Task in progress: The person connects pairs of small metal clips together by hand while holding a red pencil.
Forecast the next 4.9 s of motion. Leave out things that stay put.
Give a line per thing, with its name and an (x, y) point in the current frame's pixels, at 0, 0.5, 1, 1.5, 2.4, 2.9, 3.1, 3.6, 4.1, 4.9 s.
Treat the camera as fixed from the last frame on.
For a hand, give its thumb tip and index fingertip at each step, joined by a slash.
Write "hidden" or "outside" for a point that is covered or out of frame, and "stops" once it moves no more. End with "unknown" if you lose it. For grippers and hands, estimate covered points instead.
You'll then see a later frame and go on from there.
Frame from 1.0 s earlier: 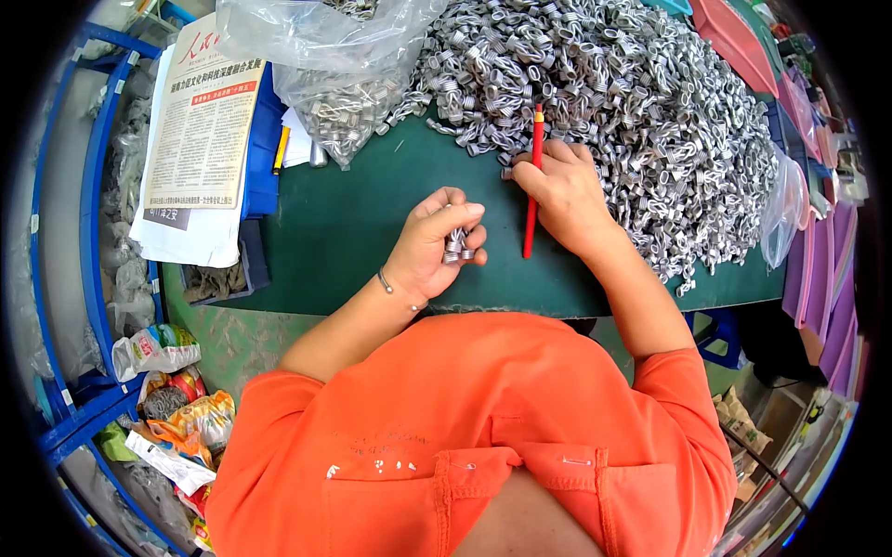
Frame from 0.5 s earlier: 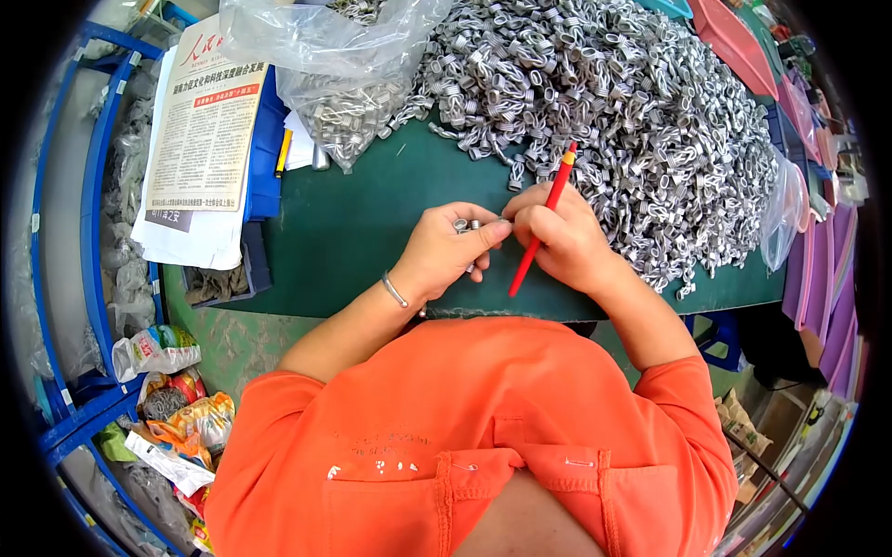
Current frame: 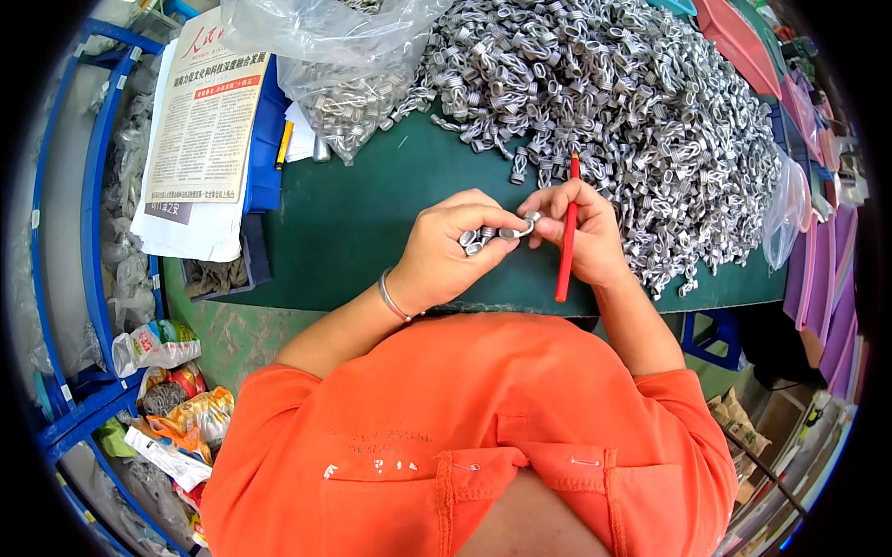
red pencil: (569, 227) (584, 264) (574, 253) (735, 37) (582, 207) (575, 241) (575, 244) (568, 242) (581, 239) (574, 249)
bunch of small metal clips: (475, 241) (470, 255) (452, 251) (378, 299) hidden hidden hidden hidden hidden hidden
small metal clip: (523, 227) (520, 234) (508, 242) hidden hidden hidden hidden hidden hidden hidden
small metal clip: hidden hidden hidden hidden (517, 197) (521, 225) (511, 231) (517, 238) (520, 218) (475, 245)
left hand: (510, 236)/(519, 223) (504, 233)/(516, 215) (491, 261)/(488, 236) (399, 274)/(404, 278) (426, 246)/(429, 249) (398, 321)/(400, 313) (481, 241)/(489, 197) (499, 246)/(505, 220) (495, 234)/(497, 210) (480, 205)/(506, 219)
right hand: (539, 227)/(556, 213) (529, 254)/(573, 257) (535, 248)/(567, 241) (710, 16)/(710, 20) (545, 190)/(567, 190) (542, 239)/(569, 224) (540, 234)/(557, 223) (537, 238)/(561, 231) (538, 234)/(579, 223) (540, 233)/(559, 241)

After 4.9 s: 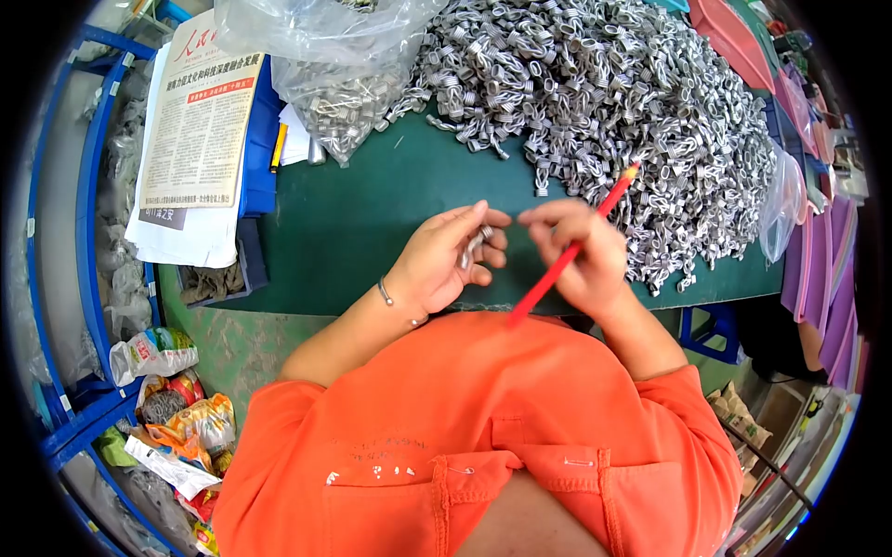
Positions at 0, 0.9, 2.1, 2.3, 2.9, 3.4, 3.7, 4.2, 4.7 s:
red pencil: (574, 246) (567, 231) (544, 219) (556, 214) (491, 141) (541, 196) (550, 216) (541, 216) (530, 167)
small metal clip: (474, 245) (468, 228) hidden hidden hidden hidden hidden hidden hidden
small metal clip: (541, 181) (514, 221) hidden hidden hidden hidden hidden hidden hidden
bunch of small metal clips: hidden hidden (451, 219) (451, 220) (423, 223) (441, 214) (456, 223) (449, 230) (432, 234)
small metal clip: hidden hidden hidden hidden hidden (485, 189) (499, 214) hidden hidden
left hand: (478, 205)/(505, 219) (504, 235)/(507, 212) (491, 220)/(488, 198) (491, 228)/(491, 208) (428, 182)/(427, 187) (464, 203)/(465, 190) (492, 228)/(488, 206) (453, 196)/(471, 194) (438, 198)/(444, 193)
right hand: (539, 231)/(559, 239) (531, 230)/(560, 223) (515, 217)/(536, 213) (519, 222)/(548, 212) (473, 151)/(485, 139) (510, 184)/(528, 189) (515, 215)/(540, 206) (505, 207)/(528, 207) (513, 154)/(524, 158)

